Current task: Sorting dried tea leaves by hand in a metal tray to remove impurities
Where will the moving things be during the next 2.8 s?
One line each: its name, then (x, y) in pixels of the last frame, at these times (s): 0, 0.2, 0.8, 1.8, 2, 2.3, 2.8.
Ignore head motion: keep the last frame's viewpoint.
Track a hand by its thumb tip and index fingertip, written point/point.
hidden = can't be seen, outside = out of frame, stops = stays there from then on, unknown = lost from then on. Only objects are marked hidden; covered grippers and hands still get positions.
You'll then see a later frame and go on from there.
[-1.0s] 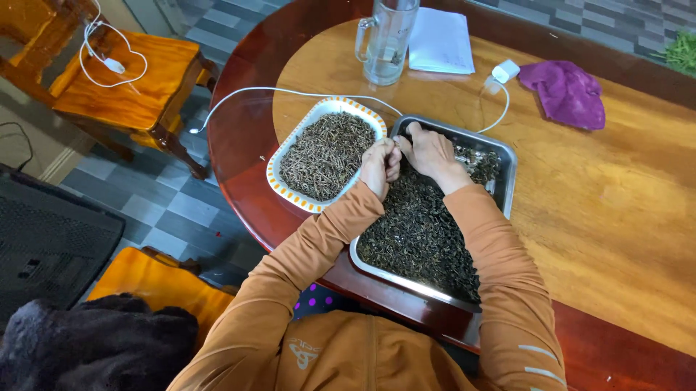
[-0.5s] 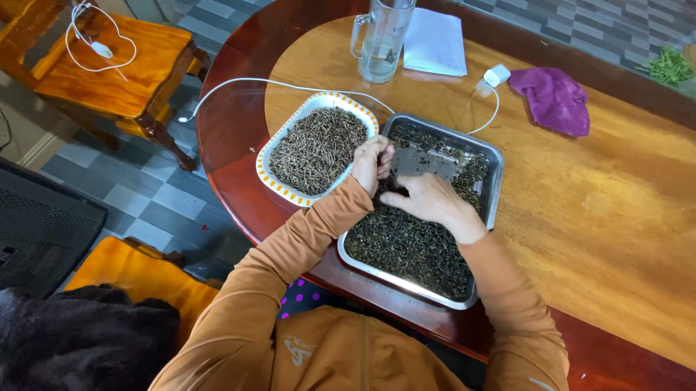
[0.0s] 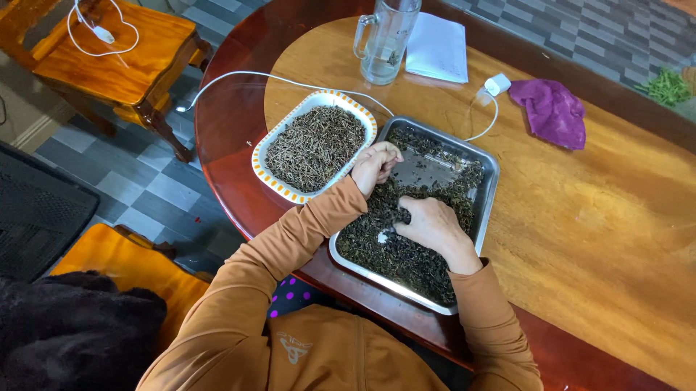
left hand: (395, 152)/(401, 156) (397, 159)/(404, 162) (399, 161)/(406, 168) (416, 195)/(421, 191) (407, 197)/(418, 198) (407, 190)/(416, 193) (411, 191)/(418, 191)
right hand: (396, 227)/(400, 210) (407, 211)/(413, 202) (455, 191)/(448, 188) (440, 193)/(443, 190) (439, 199)/(429, 198) (444, 194)/(435, 191) (422, 217)/(421, 214)

